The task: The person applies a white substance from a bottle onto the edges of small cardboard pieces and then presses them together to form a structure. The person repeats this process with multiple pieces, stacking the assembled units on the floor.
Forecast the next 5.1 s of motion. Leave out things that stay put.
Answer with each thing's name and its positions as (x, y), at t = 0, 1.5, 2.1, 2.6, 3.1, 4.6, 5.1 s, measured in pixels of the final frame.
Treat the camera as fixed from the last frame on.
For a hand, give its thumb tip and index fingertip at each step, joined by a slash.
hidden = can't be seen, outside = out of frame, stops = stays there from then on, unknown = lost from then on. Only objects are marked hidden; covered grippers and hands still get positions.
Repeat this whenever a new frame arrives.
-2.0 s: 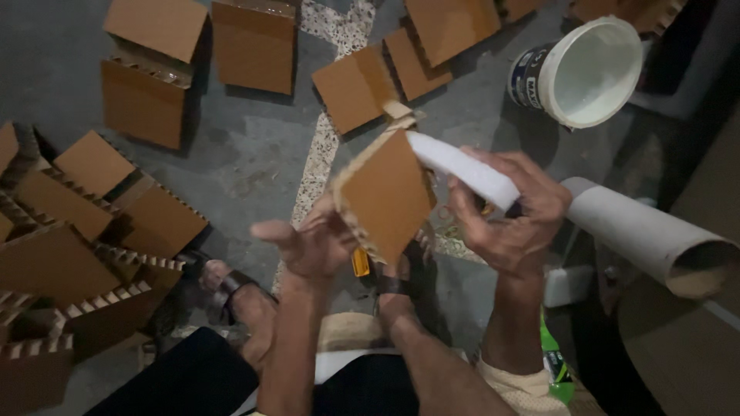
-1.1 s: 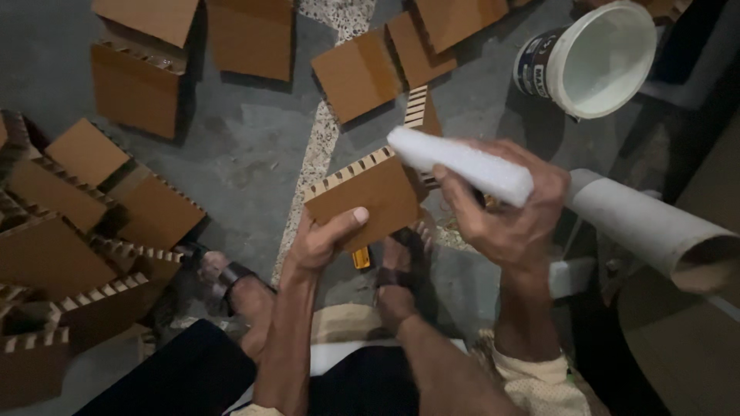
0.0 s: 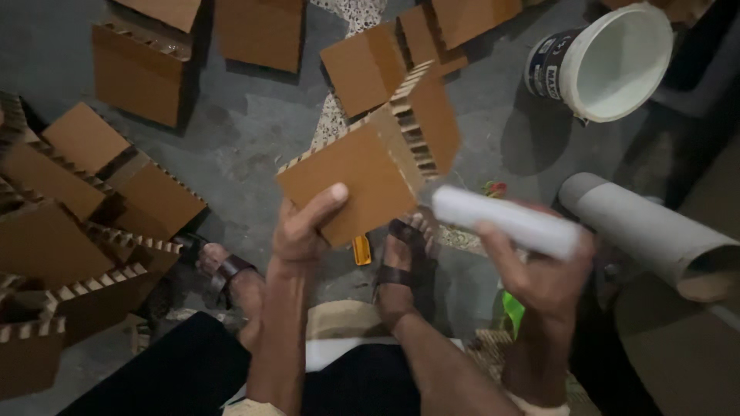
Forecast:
white foam block: (506, 221) (512, 238) (462, 219) (569, 166) (561, 178) outside (563, 181)
folded honeycomb cardboard piece: (376, 162) (375, 172) (326, 157) (285, 155) stops
folded honeycomb cardboard piece: (40, 168) (40, 168) (40, 168) (40, 168) (40, 168) (358, 177) (383, 141)
left hand: (338, 196)/(348, 169) (374, 195)/(352, 181) (305, 187)/(284, 153) (195, 188)/(93, 188) (188, 175)/(72, 186) (278, 173)/(288, 161) (354, 192)/(360, 171)
right hand: (483, 229)/(493, 216) (466, 225)/(467, 228) (442, 220)/(439, 217) (537, 174)/(593, 166) (538, 188)/(596, 188) outside (564, 194)/(577, 187)

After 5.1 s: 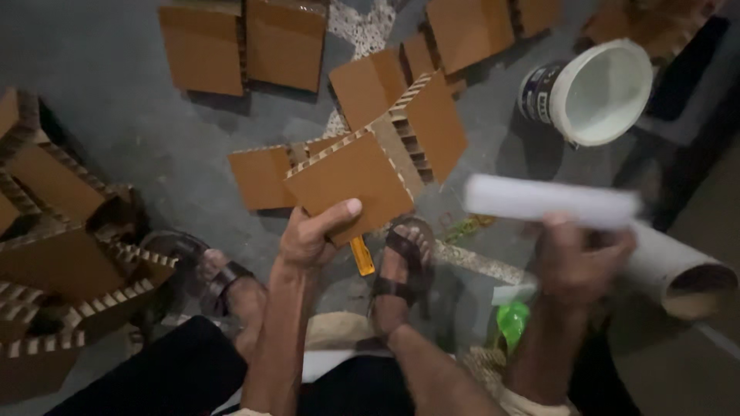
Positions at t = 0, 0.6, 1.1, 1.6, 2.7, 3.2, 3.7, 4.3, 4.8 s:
white foam block: (552, 201) (478, 160) (479, 228) (451, 235) (460, 205) (447, 221) (438, 215) (439, 216) (634, 130)
folded honeycomb cardboard piece: (379, 159) (388, 191) (383, 169) (386, 178) (377, 172) (144, 18) (69, 14) stops
folded honeycomb cardboard piece: (88, 189) (88, 189) (88, 189) (88, 189) (88, 189) (88, 189) (88, 189) outside hidden
left hand: (350, 208)/(356, 187) (377, 225)/(383, 194) (352, 214)/(360, 186) (386, 215)/(387, 187) (378, 207)/(374, 177) (128, 55)/(147, 45) (196, 155)/(164, 157) (73, 162)/(81, 146) (169, 196)/(179, 153)
right hand: (552, 214)/(565, 207) (458, 164)/(461, 164) (463, 235)/(472, 219) (431, 226)/(461, 206) (441, 209)/(450, 191) (431, 229)/(452, 217) (421, 223)/(437, 210) (422, 223)/(437, 210) (604, 134)/(631, 130)

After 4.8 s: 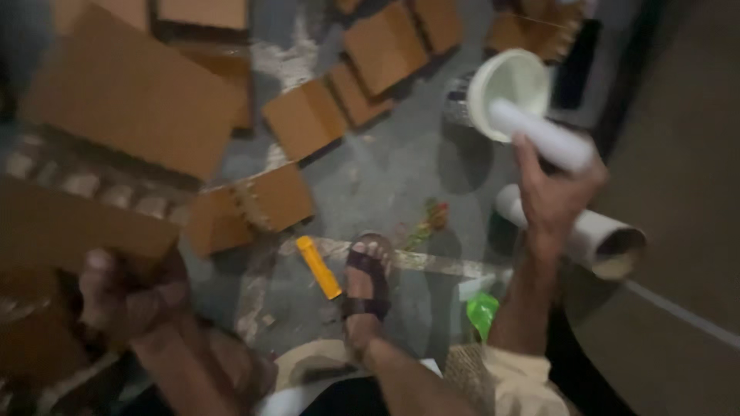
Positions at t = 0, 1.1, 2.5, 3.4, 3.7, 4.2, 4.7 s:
white foam block: (541, 135) (555, 137) (433, 234) (420, 186) (418, 244) (421, 199) (413, 225)
folded honeycomb cardboard piece: (104, 173) (342, 173) (349, 180) (359, 205) (352, 190) (342, 187) (140, 85)
left hand: (106, 247)/(114, 202) (310, 212)/(315, 194) (320, 224)/(329, 203) (362, 228)/(340, 198) (354, 222)/(344, 200) (346, 220)/(341, 197) (161, 137)/(146, 110)
right hand: (519, 141)/(540, 135) (552, 135)/(547, 141) (417, 239)/(430, 223) (394, 190)/(398, 192) (399, 240)/(406, 238) (399, 204)/(405, 193) (398, 235)/(422, 227)

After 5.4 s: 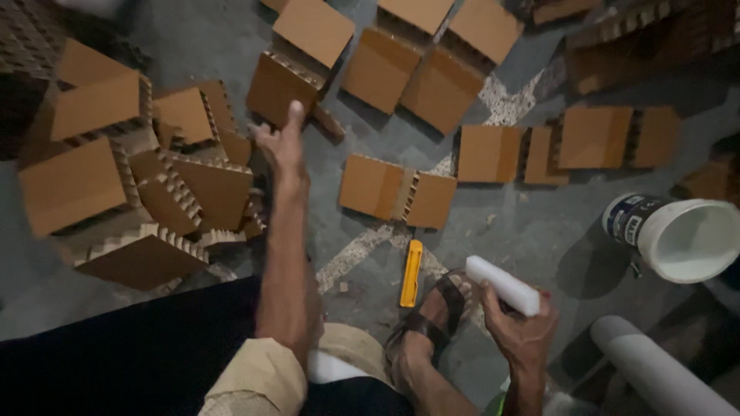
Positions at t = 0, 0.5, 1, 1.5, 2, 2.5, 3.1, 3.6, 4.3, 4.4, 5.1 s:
white foam block: (503, 285) (502, 287) (504, 284) (505, 285) (579, 301) outside (694, 250) (738, 278) (601, 315) (619, 298) (582, 335)
folded honeycomb cardboard piece: (214, 194) (214, 194) (214, 194) (189, 186) (394, 123) (554, 201) (536, 236) (537, 246) (535, 247) stops
left hand: (300, 108)/(257, 118) (233, 137)/(253, 129) (205, 192)/(244, 167) (209, 190)/(219, 160) (407, 210)/(408, 198) (459, 228)/(475, 217) (458, 257)/(451, 261) (474, 254)/(485, 242) (497, 268)/(505, 257) (492, 272)/(500, 258) (480, 261)/(493, 247)
right hand: (486, 285)/(502, 286) (486, 287)/(503, 286) (487, 283)/(506, 284) (488, 284)/(503, 286) (557, 293)/(581, 292) outside (683, 254)/(703, 255) outside/(735, 285) (582, 298)/(607, 307) (595, 282)/(609, 291) (572, 327)/(594, 324)

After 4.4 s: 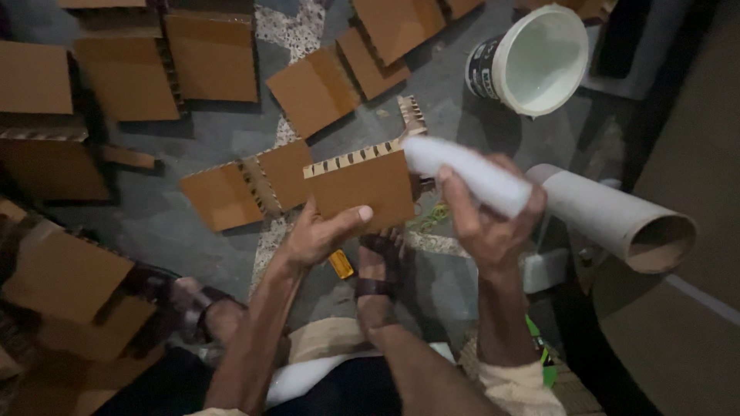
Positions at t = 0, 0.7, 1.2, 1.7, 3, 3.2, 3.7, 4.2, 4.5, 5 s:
white foam block: (468, 174) (467, 223) (449, 219) (449, 230) (459, 200) (472, 237) (468, 210) (460, 197) (463, 198) (616, 68)
folded honeycomb cardboard piece: (370, 179) (366, 174) (355, 178) (376, 162) (380, 168) (397, 163) (428, 121) stops
folded honeycomb cardboard piece: hidden hidden hidden hidden hidden hidden (41, 269) (41, 269) (41, 269) (79, 279)
left hand: (363, 210)/(372, 189) (345, 207)/(358, 183) (337, 208)/(350, 183) (375, 199)/(374, 182) (380, 201)/(365, 186) (389, 187)/(377, 176) (313, 184)/(285, 174) (97, 235)/(34, 189) (130, 270)/(53, 221) (155, 269)/(74, 228)
right hand: (448, 168)/(450, 175) (459, 218)/(468, 208) (433, 219)/(438, 212) (424, 228)/(446, 234) (442, 204)/(438, 211) (453, 244)/(459, 236) (447, 212)/(473, 207) (439, 197)/(460, 193) (443, 201)/(461, 198) (587, 75)/(618, 69)

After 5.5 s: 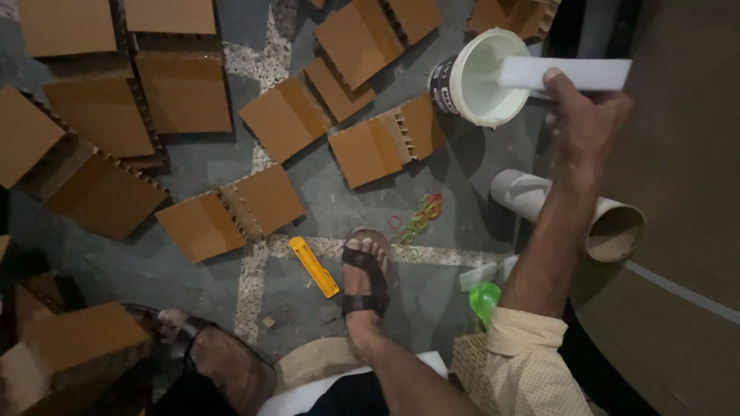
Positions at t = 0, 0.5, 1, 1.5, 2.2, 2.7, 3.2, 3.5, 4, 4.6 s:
white foam block: (564, 74) (506, 146) (315, 272) (286, 218) (351, 267) (281, 253) (313, 279) (283, 231) (285, 237) (532, 154)
folded honeycomb cardboard piece: (72, 352) (87, 312) (82, 299) (184, 281) (159, 264) (180, 272) (168, 268) (175, 272) (167, 271) (202, 264)
left hand: (128, 316)/(57, 279) (143, 286)/(95, 255) (163, 310)/(161, 263) (241, 307)/(246, 273) (224, 294)/(229, 261) (253, 284)/(253, 254) (240, 284)/(249, 265) (249, 284)/(252, 257) (243, 283)/(245, 258) (226, 313)/(223, 291)
right hand: (551, 78)/(569, 81) (512, 148)/(510, 162) (300, 284)/(321, 245) (272, 234)/(274, 216) (323, 285)/(325, 266) (260, 258)/(260, 236) (297, 292)/(294, 273) (270, 249)/(270, 229) (267, 257)/(264, 240) (512, 153)/(532, 138)

